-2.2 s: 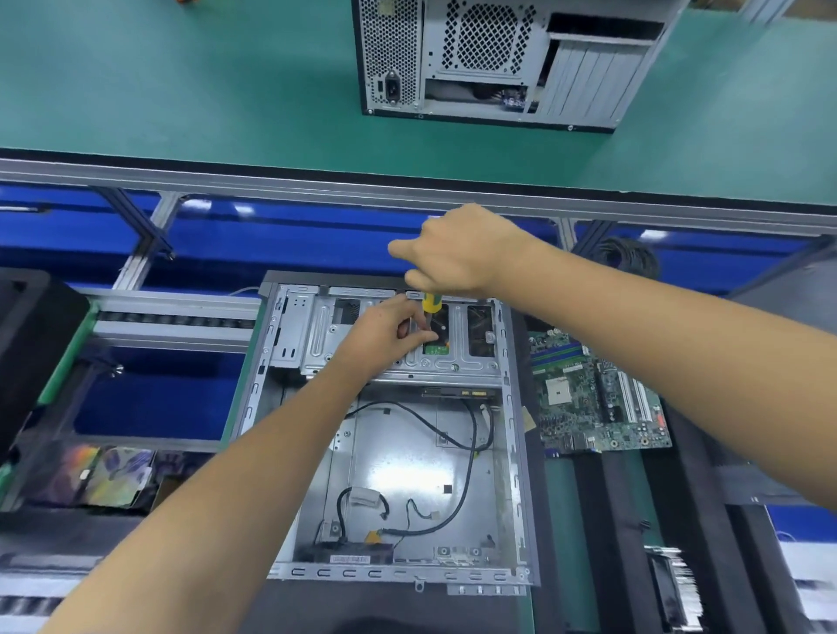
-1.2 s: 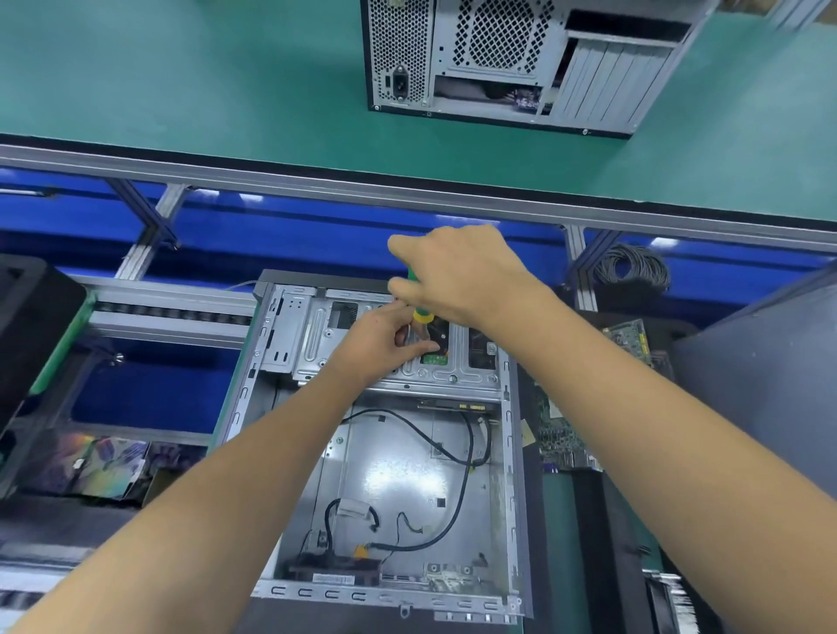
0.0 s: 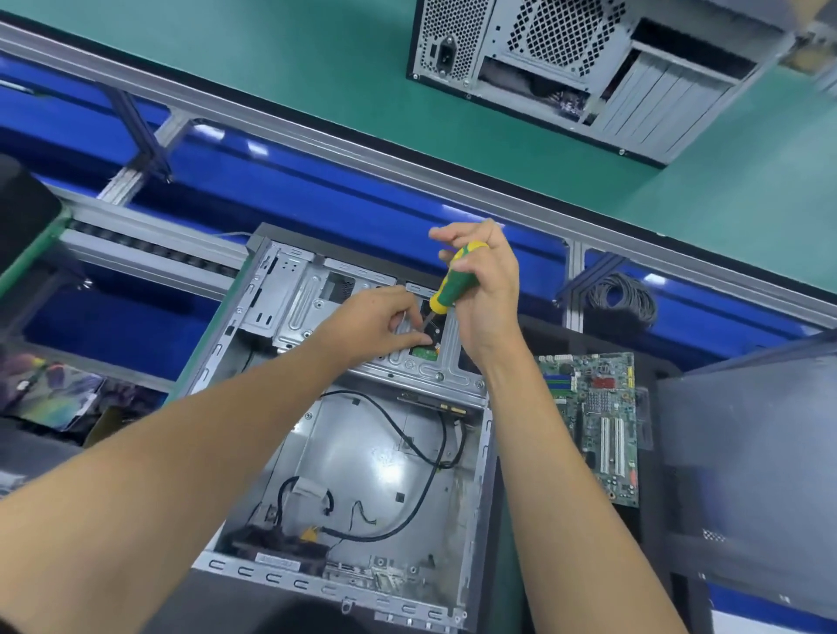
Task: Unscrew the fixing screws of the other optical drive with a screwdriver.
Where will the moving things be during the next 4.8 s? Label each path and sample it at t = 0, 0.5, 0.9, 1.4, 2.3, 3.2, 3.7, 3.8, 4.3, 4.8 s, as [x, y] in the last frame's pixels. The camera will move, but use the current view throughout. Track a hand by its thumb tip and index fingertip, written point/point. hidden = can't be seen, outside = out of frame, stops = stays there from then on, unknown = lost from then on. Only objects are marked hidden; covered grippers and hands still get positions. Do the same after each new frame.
left hand: [432, 341]/[416, 327] [431, 339]/[414, 327] [430, 338]/[414, 328] [423, 333]/[423, 325] [433, 338]/[410, 329] [436, 341]/[410, 327] [437, 339]/[424, 328] [437, 339]/[422, 328] [425, 343]/[418, 334] [417, 332]/[412, 327]
right hand: [451, 263]/[455, 250] [434, 249]/[449, 247] [440, 239]/[463, 232] [458, 242]/[433, 232] [428, 249]/[439, 212] [438, 254]/[438, 232] [431, 297]/[432, 278] [419, 276]/[447, 273] [425, 265]/[455, 270] [442, 292]/[454, 281]

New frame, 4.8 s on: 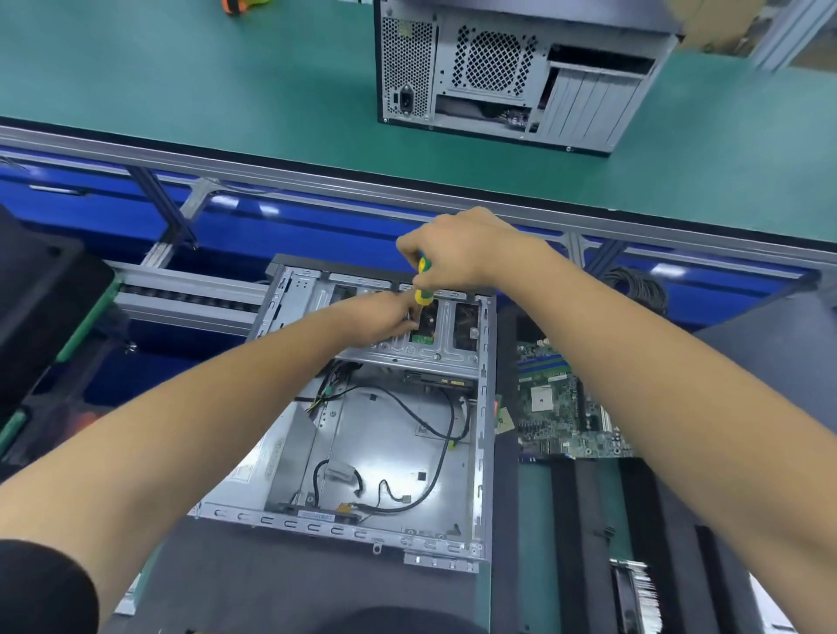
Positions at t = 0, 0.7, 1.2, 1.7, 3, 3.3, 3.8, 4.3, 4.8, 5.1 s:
green and yellow screwdriver: [424, 294] [428, 297] [420, 310] [422, 308] [406, 322] [414, 317] [406, 319] [417, 318] [414, 314] [423, 317]
left hand: [413, 323]/[408, 319] [377, 292]/[380, 306] [412, 333]/[414, 337] [414, 331]/[415, 338] [407, 340]/[405, 342] [416, 338]/[412, 341] [418, 341]/[410, 343] [401, 351]/[396, 340] [402, 350]/[403, 341] [409, 352]/[405, 346]
right hand: [419, 276]/[427, 266] [427, 269]/[439, 264] [417, 280]/[430, 279] [414, 278]/[431, 281] [391, 291]/[402, 299] [422, 291]/[417, 301] [412, 296]/[392, 299] [396, 284]/[404, 273] [427, 286]/[399, 282] [416, 285]/[399, 280]

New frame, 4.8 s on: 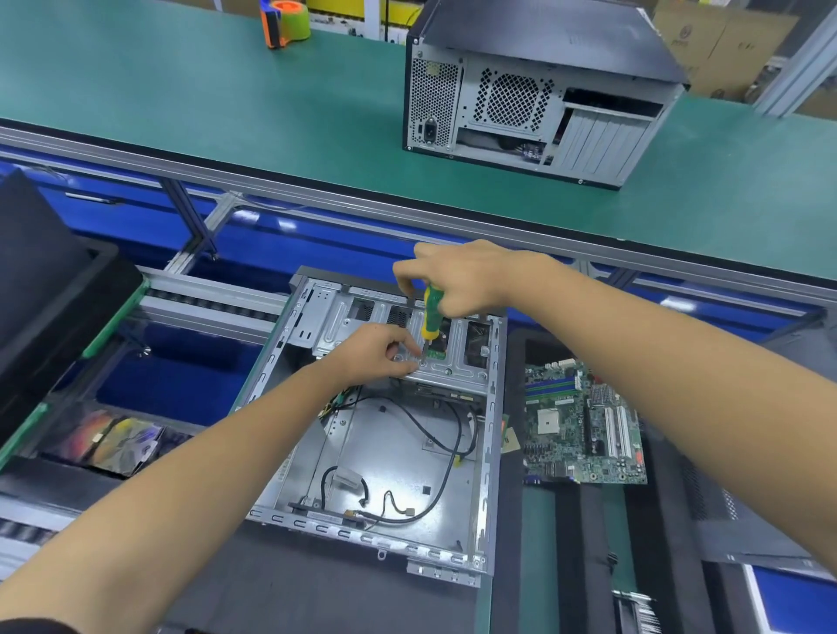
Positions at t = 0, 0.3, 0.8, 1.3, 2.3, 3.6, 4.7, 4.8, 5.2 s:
right hand: [444, 301]/[418, 296] [434, 300]/[417, 294] [440, 310]/[412, 300] [453, 300]/[431, 296] [440, 293]/[435, 285] [435, 301]/[418, 306] [424, 319]/[410, 303] [415, 299]/[418, 290] [418, 294]/[430, 292]

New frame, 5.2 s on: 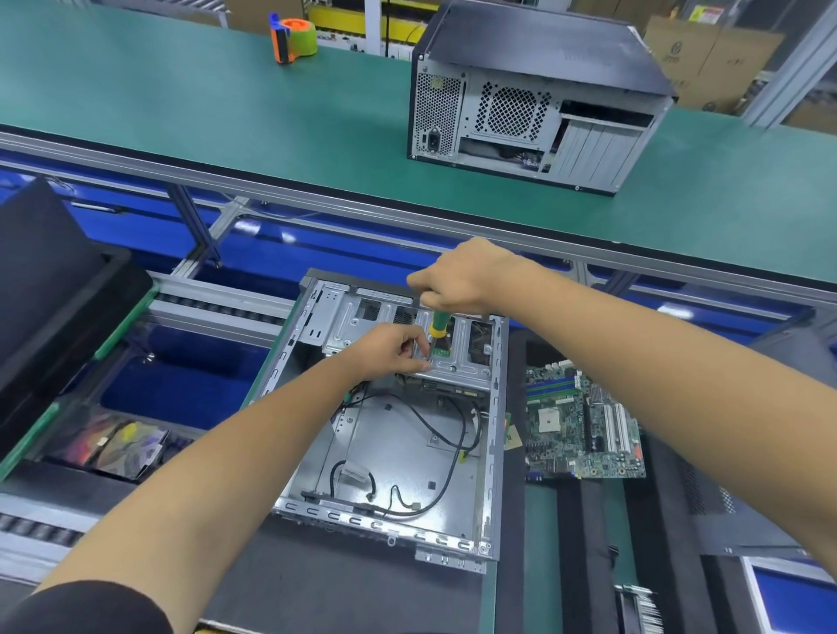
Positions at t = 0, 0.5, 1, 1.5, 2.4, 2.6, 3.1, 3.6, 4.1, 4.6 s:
green and yellow screwdriver: [438, 328] [434, 328] [461, 318] [482, 330] [496, 329] [498, 329] [492, 338] [498, 338] stops
left hand: [431, 366]/[422, 357] [431, 368]/[421, 358] [428, 358]/[422, 352] [432, 316]/[435, 335] [489, 361]/[484, 364] [487, 364]/[481, 364] [485, 367]/[478, 367] [490, 369]/[478, 368] [494, 385]/[484, 361] [487, 384]/[478, 366]
right hand: [425, 291]/[436, 289] [444, 310]/[425, 309] [459, 302]/[454, 297] [478, 312]/[476, 308] [495, 311]/[498, 305] [499, 309]/[499, 305] [490, 312]/[494, 309] [522, 321]/[501, 330] [517, 320]/[498, 321] [501, 303]/[508, 303]

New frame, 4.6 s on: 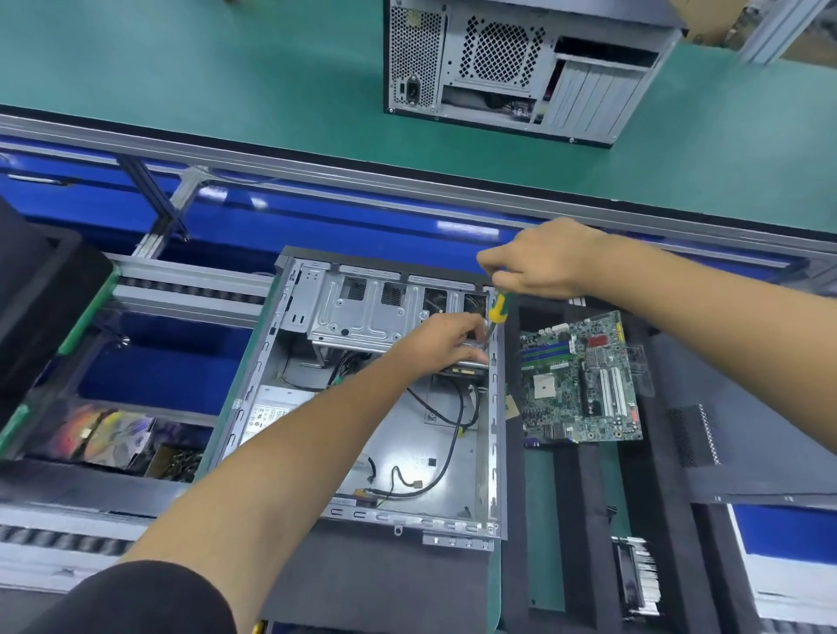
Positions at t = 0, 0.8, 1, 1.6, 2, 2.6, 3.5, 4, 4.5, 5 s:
green and yellow screwdriver: [497, 312] [494, 318] [503, 318] [495, 316] [504, 321] [506, 318] [507, 321] [495, 318] [512, 305] [518, 312]
right hand: [498, 278]/[506, 276] [507, 293]/[496, 287] [505, 293]/[516, 282] [517, 296]/[487, 284] [519, 304]/[502, 292] [511, 286]/[504, 274] [513, 293]/[490, 279] [504, 303]/[491, 294] [518, 283]/[518, 284] [523, 286]/[525, 289]

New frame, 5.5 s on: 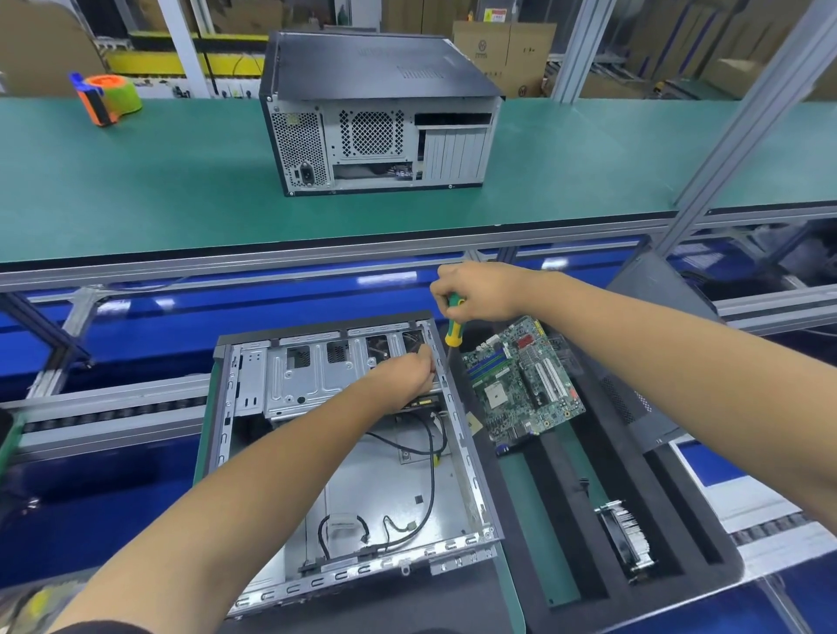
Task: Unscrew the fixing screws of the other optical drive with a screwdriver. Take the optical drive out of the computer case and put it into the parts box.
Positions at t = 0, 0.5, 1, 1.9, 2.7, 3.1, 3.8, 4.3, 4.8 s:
green and yellow screwdriver: [454, 336] [455, 337] [434, 336] [515, 417] [590, 506] [602, 503] [586, 436] [537, 419] [520, 458]
left hand: [431, 372]/[421, 368] [423, 366]/[417, 366] [372, 363]/[380, 362] [429, 406]/[448, 414] [546, 479]/[544, 487] [544, 521]/[554, 534] [579, 414]/[582, 445] [534, 394]/[527, 426] [519, 430]/[528, 455]
right hand: [451, 313]/[453, 315] [454, 313]/[455, 315] [441, 308]/[447, 313] [524, 446]/[505, 432] [601, 533]/[599, 541] [607, 524]/[611, 534] [590, 453]/[596, 440] [576, 374]/[569, 380] [559, 366]/[566, 367]

